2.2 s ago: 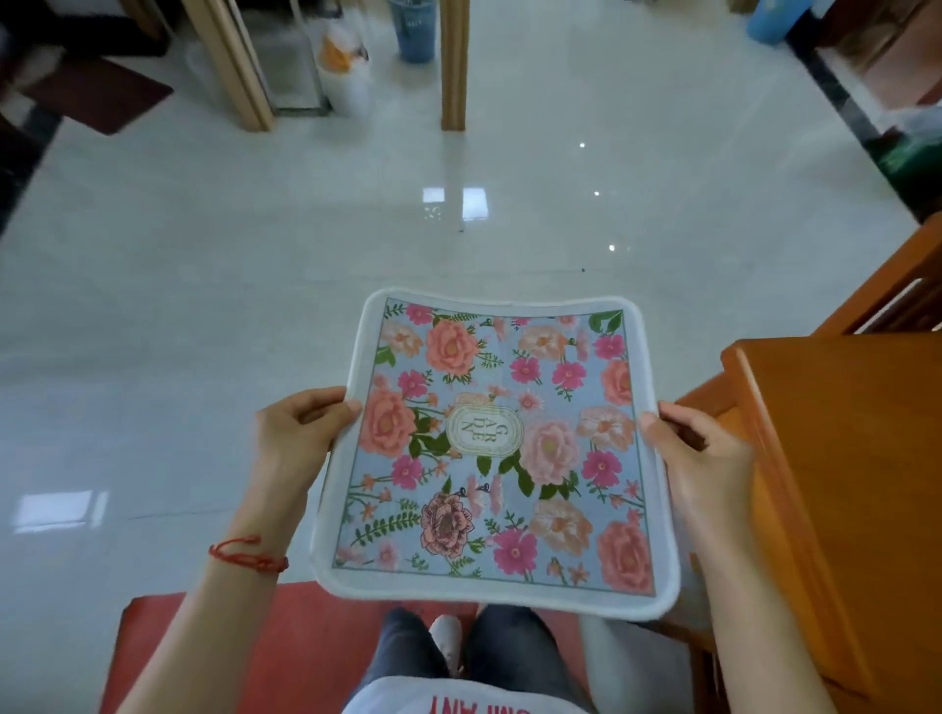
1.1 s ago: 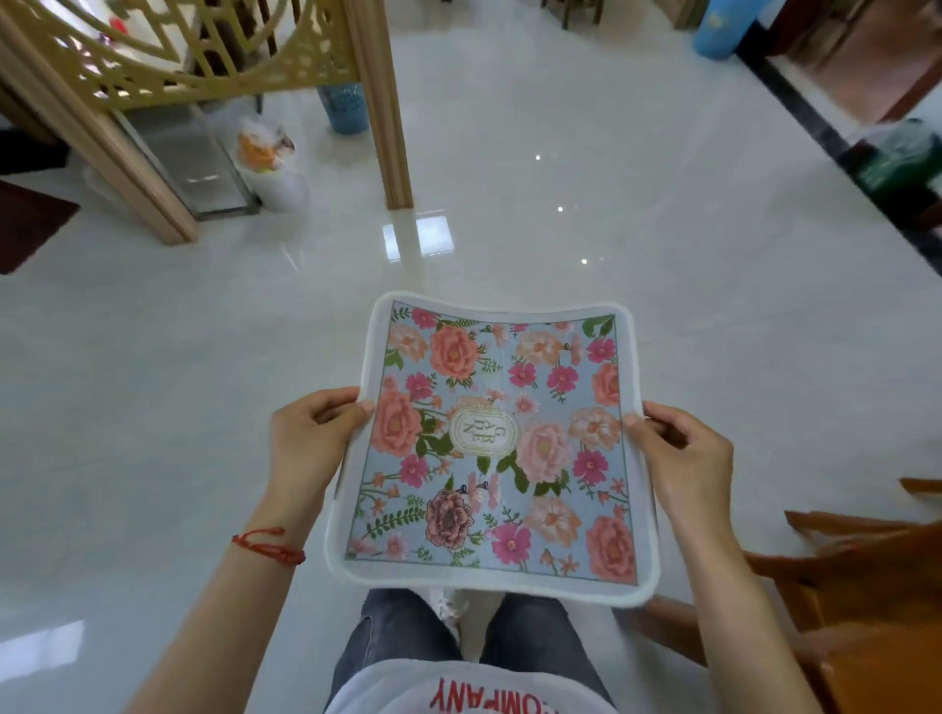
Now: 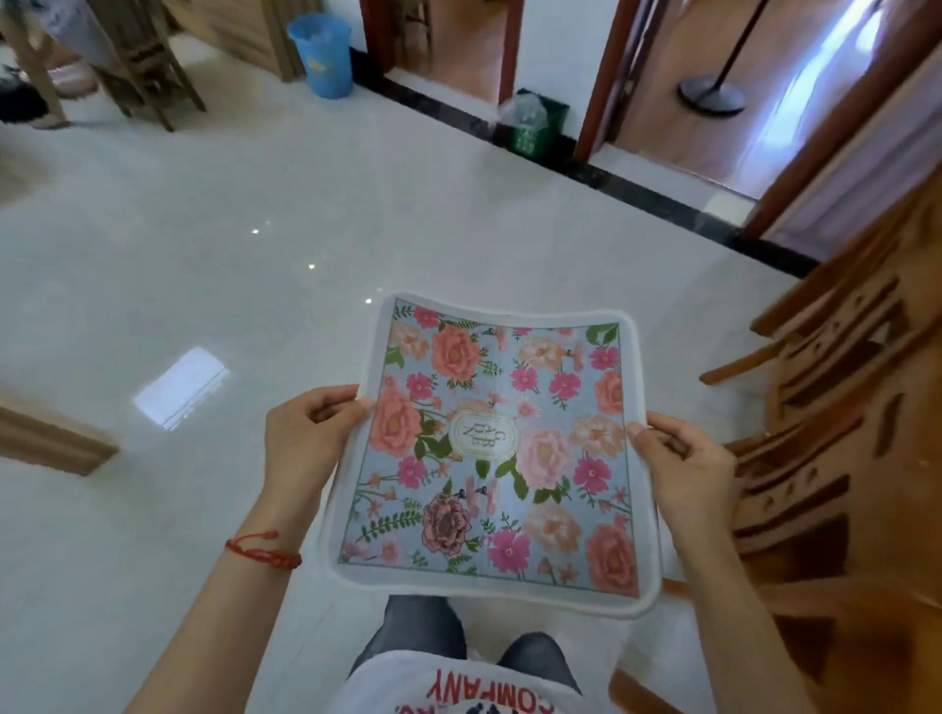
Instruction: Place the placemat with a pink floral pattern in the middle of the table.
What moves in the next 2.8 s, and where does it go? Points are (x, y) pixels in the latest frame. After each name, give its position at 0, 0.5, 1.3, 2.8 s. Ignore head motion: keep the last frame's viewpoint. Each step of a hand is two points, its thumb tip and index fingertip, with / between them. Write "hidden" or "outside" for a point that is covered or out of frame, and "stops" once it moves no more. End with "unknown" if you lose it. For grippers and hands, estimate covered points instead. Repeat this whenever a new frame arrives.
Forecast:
light blue placemat with pink flowers: (492, 446) (575, 310) (745, 178) outside
left hand: (368, 396)/(361, 386) (490, 243)/(488, 237) (677, 127)/(675, 124) outside
right hand: (629, 424)/(636, 413) (707, 328)/(714, 325) (862, 197)/(872, 189) outside

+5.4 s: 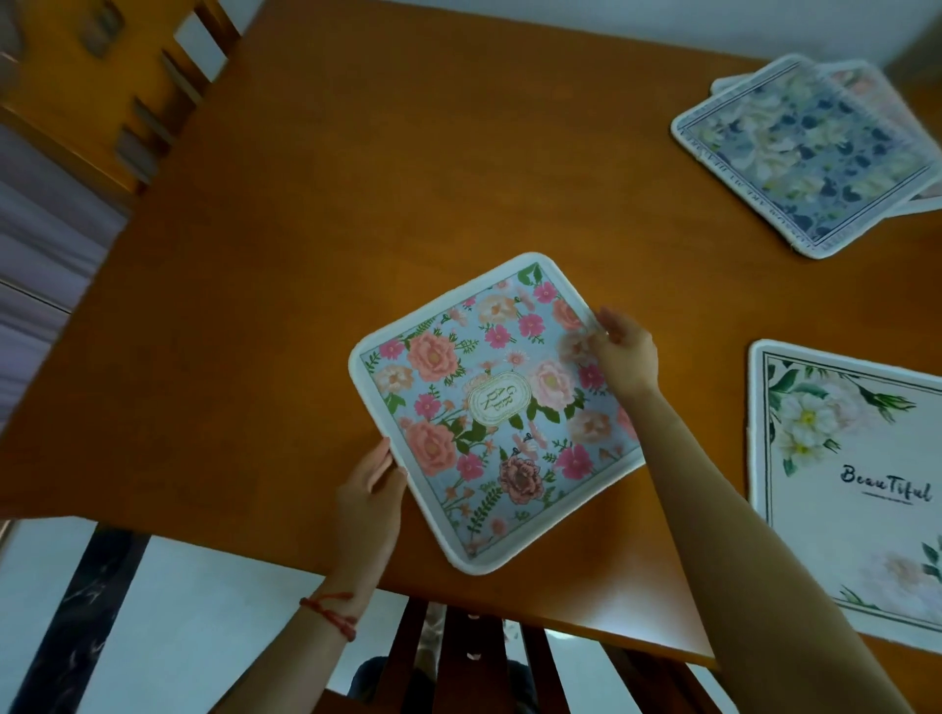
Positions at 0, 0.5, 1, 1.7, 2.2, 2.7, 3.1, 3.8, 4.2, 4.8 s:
light blue placemat with pink flowers: hidden (503, 404) (504, 401) (521, 396) (520, 407) (523, 416) (523, 416) (525, 418) stops

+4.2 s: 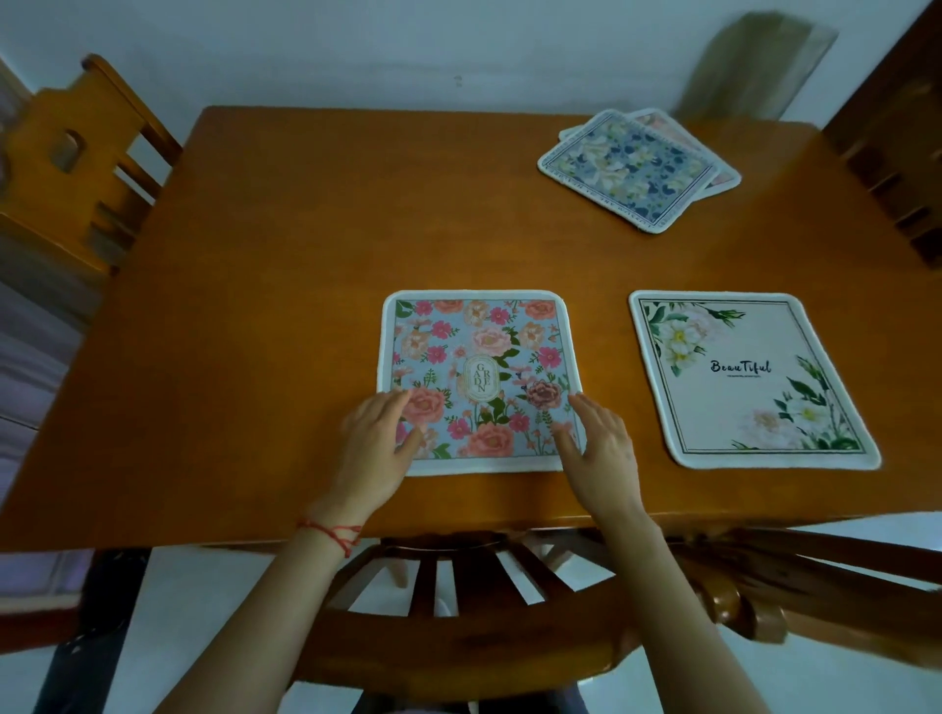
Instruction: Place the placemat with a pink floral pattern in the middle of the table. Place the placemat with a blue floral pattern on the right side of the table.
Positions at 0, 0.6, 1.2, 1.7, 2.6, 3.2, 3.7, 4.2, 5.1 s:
left hand: (422, 423)/(409, 386) (467, 555)/(435, 499) (511, 707)/(473, 613) outside outside outside outside outside outside
right hand: (555, 423)/(569, 391) (608, 542)/(617, 493) outside/(710, 686) outside outside outside outside outside outside

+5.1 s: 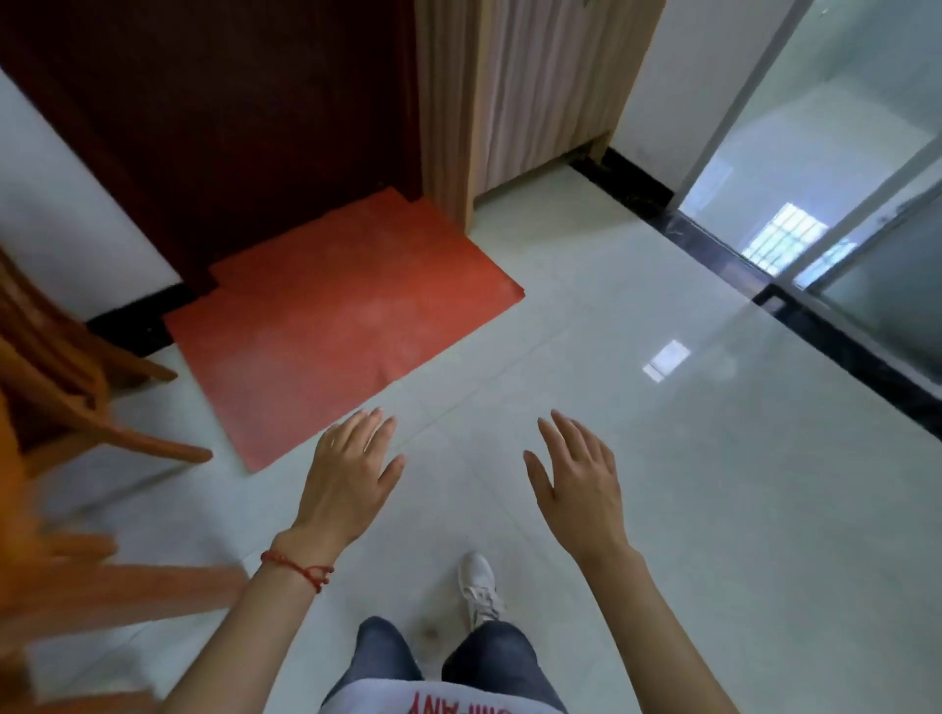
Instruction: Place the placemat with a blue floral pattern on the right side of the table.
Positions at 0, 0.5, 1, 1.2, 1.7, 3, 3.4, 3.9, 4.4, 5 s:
left hand: (402, 435)/(384, 437) (324, 373)/(307, 389) (216, 294)/(207, 320) (157, 254)/(154, 286) (89, 180)/(84, 211) outside outside outside outside outside
right hand: (530, 447)/(540, 429) (432, 329)/(436, 329) (315, 263)/(321, 254) (266, 222)/(272, 215) (189, 142)/(197, 140) outside outside outside outside outside

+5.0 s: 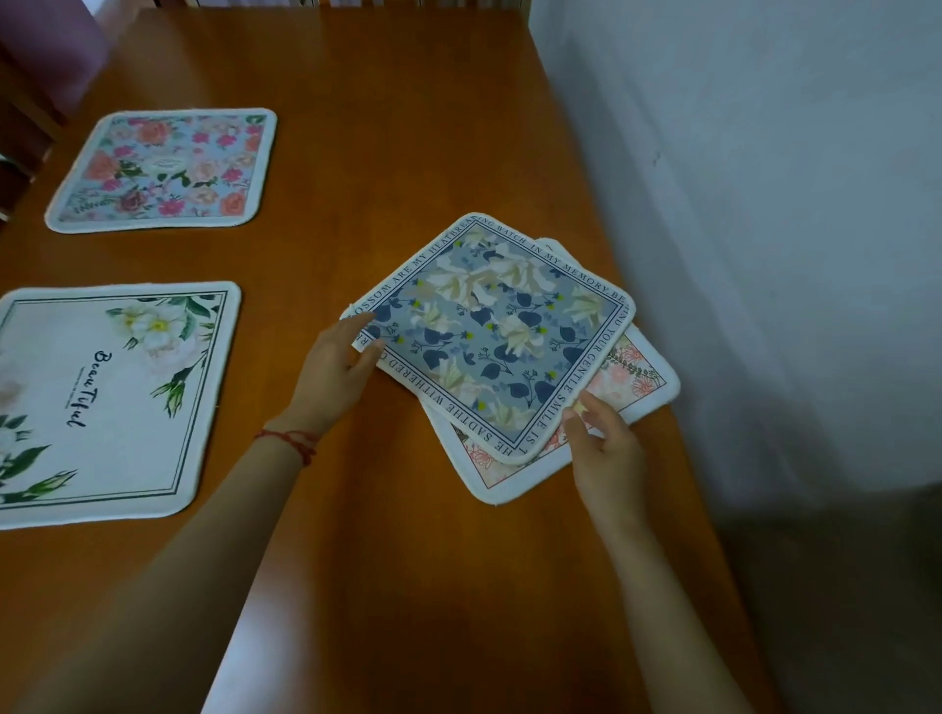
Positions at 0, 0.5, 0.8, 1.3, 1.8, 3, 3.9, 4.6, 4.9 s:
blue floral placemat with lettered border: (490, 331) (491, 331) (490, 332) (487, 348) (485, 352) (479, 389) (512, 635) outside outside
left hand: (382, 339)/(371, 313) (372, 312)/(363, 299) (362, 311)/(355, 305) (353, 369)/(342, 360) (358, 363)/(351, 360) (361, 389)/(356, 390) (278, 700)/(276, 688) outside unknown
right hand: (567, 411)/(576, 389) (563, 413)/(557, 396) (567, 412)/(565, 393) (591, 413)/(583, 398) (608, 382)/(600, 372) (597, 406)/(598, 394) (726, 623)/(727, 601) outside outside

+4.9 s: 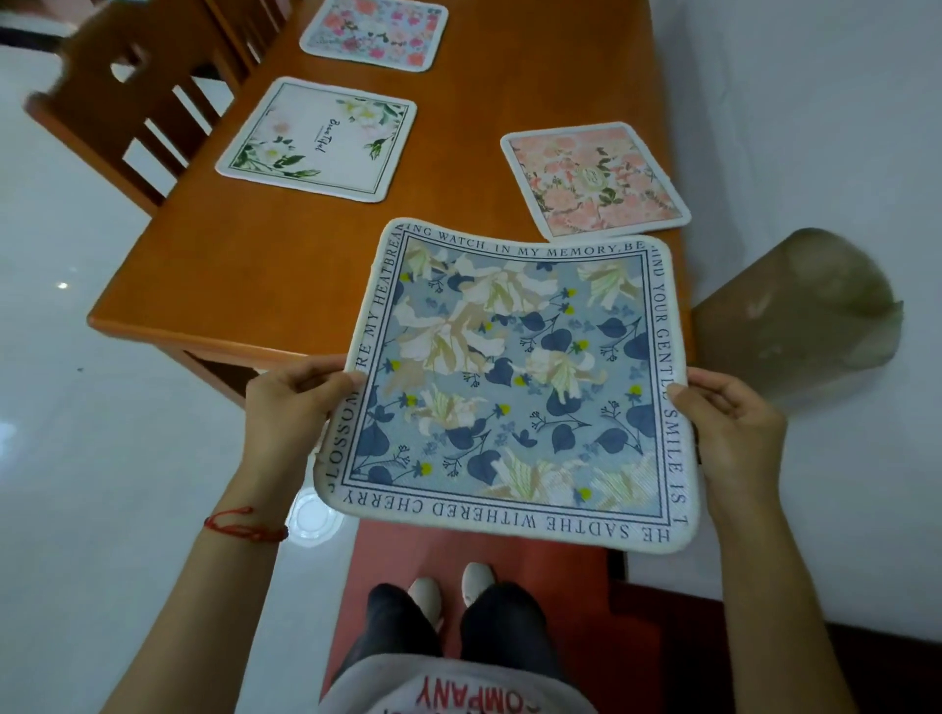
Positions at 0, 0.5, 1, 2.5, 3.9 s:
blue floral placemat with lettered border: (512, 380) (456, 453) (319, 555) outside outside
left hand: (358, 372)/(360, 359) (291, 507)/(285, 496) outside/(124, 711) outside outside
right hand: (667, 387)/(677, 369) (605, 417)/(613, 401) (465, 448)/(459, 431) outside outside

